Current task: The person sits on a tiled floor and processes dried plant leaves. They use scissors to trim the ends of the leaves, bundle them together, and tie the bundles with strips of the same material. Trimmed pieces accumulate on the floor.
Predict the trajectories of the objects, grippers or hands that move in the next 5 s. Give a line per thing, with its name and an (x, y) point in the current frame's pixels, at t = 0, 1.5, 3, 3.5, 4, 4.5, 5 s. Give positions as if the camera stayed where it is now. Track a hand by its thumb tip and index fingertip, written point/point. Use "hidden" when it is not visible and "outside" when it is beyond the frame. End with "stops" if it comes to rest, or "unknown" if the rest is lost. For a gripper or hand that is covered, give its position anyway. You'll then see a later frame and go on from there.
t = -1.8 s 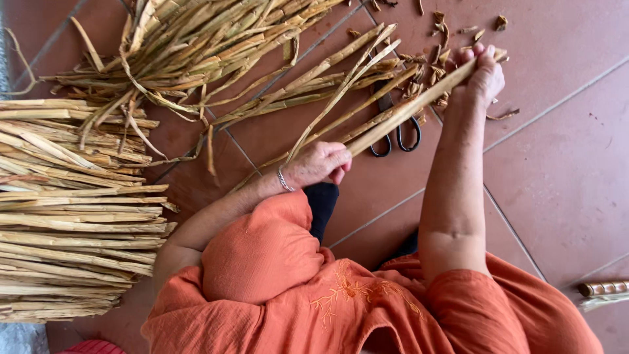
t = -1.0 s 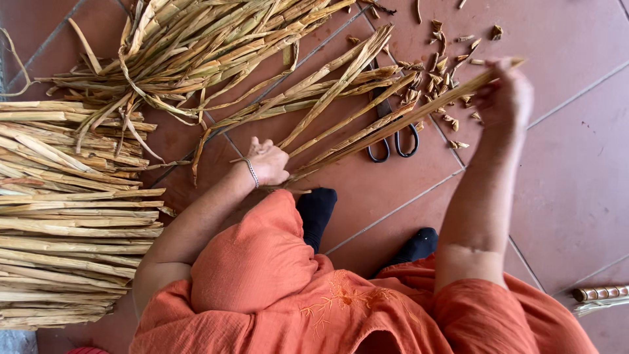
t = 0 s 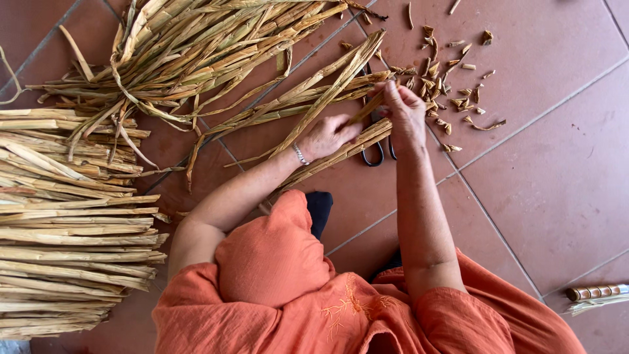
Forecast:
bundle of thick dried leaves: (334, 157) (337, 149) stops
left hand: (357, 128)/(355, 130) (313, 120)/(305, 109) (350, 118)/(348, 114) (374, 94)/(377, 106) (371, 92)/(372, 110) (364, 122)/(364, 141) (324, 125)/(316, 126)
right hand: (392, 83)/(380, 84) (408, 91)/(415, 88) (392, 72)/(380, 76) (400, 61)/(375, 72) (424, 25)/(408, 39) (447, 35)/(431, 44) (401, 80)/(401, 82)

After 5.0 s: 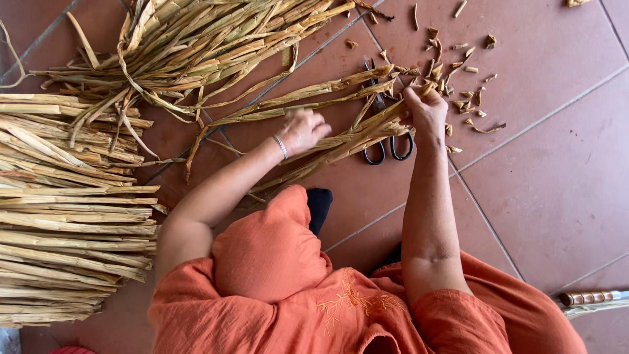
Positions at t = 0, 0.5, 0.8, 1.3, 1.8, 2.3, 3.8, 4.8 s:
bundle of thick dried leaves: (339, 149) (333, 154) (333, 154) (333, 154) (333, 154) (333, 154) (351, 148) (342, 126)
left hand: (328, 129)/(319, 129) (327, 102)/(322, 102) (353, 122)/(344, 109) (373, 96)/(371, 116) (381, 85)/(381, 106) (373, 131)/(369, 150) (339, 178)/(334, 126) (325, 145)/(325, 122)
right hand: (407, 89)/(408, 90) (406, 86)/(396, 92) (404, 75)/(390, 75) (396, 75)/(380, 78) (401, 56)/(383, 63) (470, 45)/(450, 52) (425, 100)/(411, 97) (399, 88)/(404, 89)

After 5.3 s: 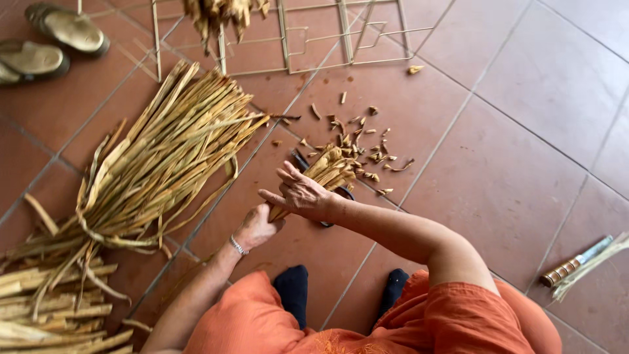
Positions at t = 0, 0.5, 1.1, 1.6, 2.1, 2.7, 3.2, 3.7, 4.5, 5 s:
bundle of thick dried leaves: (305, 185) (471, 53) (502, 162) (463, 175) (481, 173) (511, 151) (550, 189) (440, 129) stops
bunch of thin dried leaves: hidden hidden hidden hidden hidden hidden hidden hidden (250, 182) (286, 185)
left hand: (284, 220)/(279, 204) (279, 202)/(278, 172) (337, 215)/(334, 207) (446, 161)/(414, 142) (477, 182)/(474, 153) (333, 223)/(334, 204) (258, 213)/(258, 200) (233, 168)/(232, 159) (252, 191)/(246, 185) (279, 194)/(281, 209)
right hand: (288, 206)/(267, 190) (492, 117)/(500, 114) (459, 179)/(454, 182) (433, 207)/(423, 208) (450, 189)/(440, 185) (514, 153)/(491, 154) (498, 182)/(491, 179) (297, 216)/(297, 208) (264, 150)/(250, 157) (317, 130)/(308, 139)

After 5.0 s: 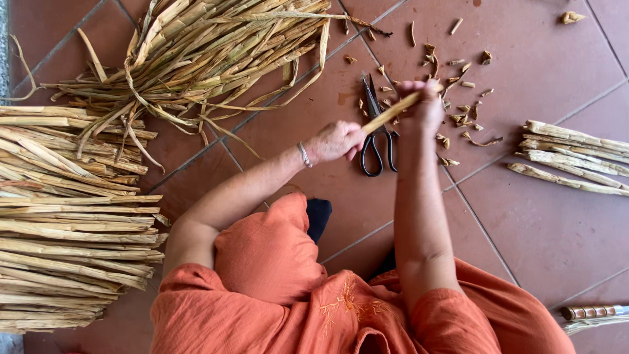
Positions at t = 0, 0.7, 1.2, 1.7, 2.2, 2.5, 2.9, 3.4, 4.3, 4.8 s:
bunch of thin dried leaves: (371, 126) (382, 129) (358, 154) (355, 150) (379, 125) (386, 134) (387, 132) (377, 143) (352, 143) (365, 203)
thin curled dried leaf: hidden hidden hidden hidden hidden hidden hidden hidden (329, 84) (306, 122)
left hand: (364, 134)/(357, 149) (300, 141)/(302, 133) (331, 118)/(331, 103) (350, 112)/(350, 108) (347, 138)/(344, 151) (333, 155)/(329, 165) (295, 155)/(293, 159) (237, 24)/(232, 24) (330, 112)/(332, 106) (307, 88)/(311, 93)
right hand: (434, 80)/(419, 87) (489, 75)/(479, 77) (384, 88)/(376, 92) (363, 90)/(352, 90) (461, 74)/(451, 78) (493, 82)/(492, 85) (511, 80)/(509, 81) (463, 68)/(453, 72) (377, 71)/(374, 67) (377, 139)/(386, 131)

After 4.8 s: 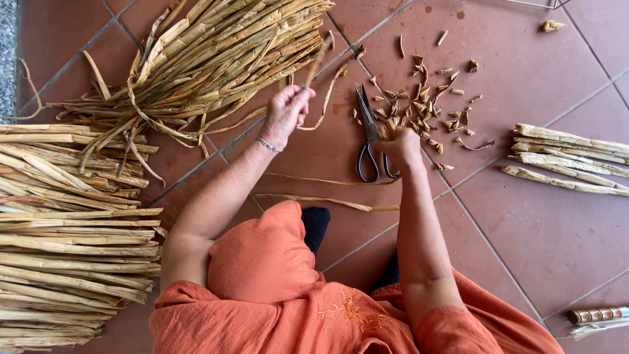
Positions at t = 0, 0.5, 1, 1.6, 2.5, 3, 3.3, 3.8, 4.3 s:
black-handled scissors: (372, 136) (376, 136) (373, 133) (349, 119) (363, 108) (395, 108) (385, 110) (372, 117) (372, 117)
bunch of thin dried leaves: (364, 206) (371, 207) (359, 215) (342, 209) (346, 200) (349, 195) (349, 195) (352, 192) (353, 180)
thin curled dried leaf: (307, 126) (283, 102) (272, 88) (273, 91) (297, 86) (279, 99) (273, 119) (257, 125) hidden
left hand: (308, 93)/(312, 98) (266, 64)/(273, 67) (241, 51)/(249, 52) (245, 54)/(254, 56) (317, 78)/(320, 80) (302, 76)/(302, 73) (268, 88)/(255, 59) (295, 136)/(296, 132) (342, 133)/(344, 133)
right hand: (375, 143)/(383, 136) (376, 160)/(389, 144) (362, 148)/(366, 139) (365, 116)/(338, 128) (364, 119)/(353, 111) (385, 114)/(378, 123) (370, 121)/(387, 117) (382, 126)/(384, 123) (357, 105)/(350, 106)

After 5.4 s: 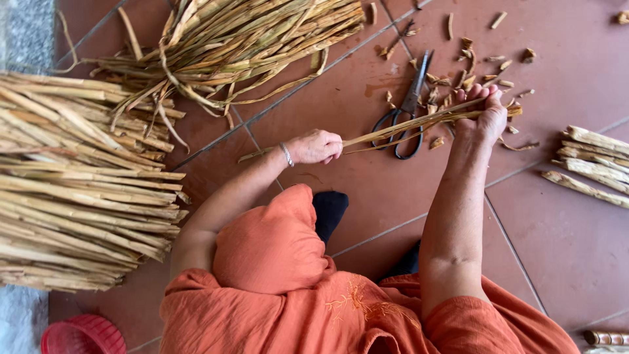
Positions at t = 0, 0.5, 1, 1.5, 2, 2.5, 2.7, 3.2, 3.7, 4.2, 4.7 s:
bunch of thin dried leaves: (393, 130) (364, 137) (361, 137) (368, 137) (372, 123) (411, 95) (403, 107) (434, 128) (427, 123) (389, 140) (365, 140)
left hand: (334, 147)/(332, 154) (303, 57)/(304, 51) (359, 91)/(359, 89) (388, 88)/(388, 92) (418, 77)/(411, 94) (410, 94)/(402, 110) (400, 108)/(390, 125) (369, 154)/(359, 169) (304, 148)/(304, 151) (280, 63)/(282, 55) (336, 118)/(337, 117)
right hand: (500, 90)/(493, 91) (430, 67)/(426, 75) (410, 66)/(404, 64) (410, 70)/(401, 60) (443, 56)/(425, 61) (471, 45)/(461, 53) (485, 50)/(477, 56) (558, 76)/(555, 80) (584, 73)/(577, 76) (468, 68)/(457, 77) (429, 71)/(421, 65)

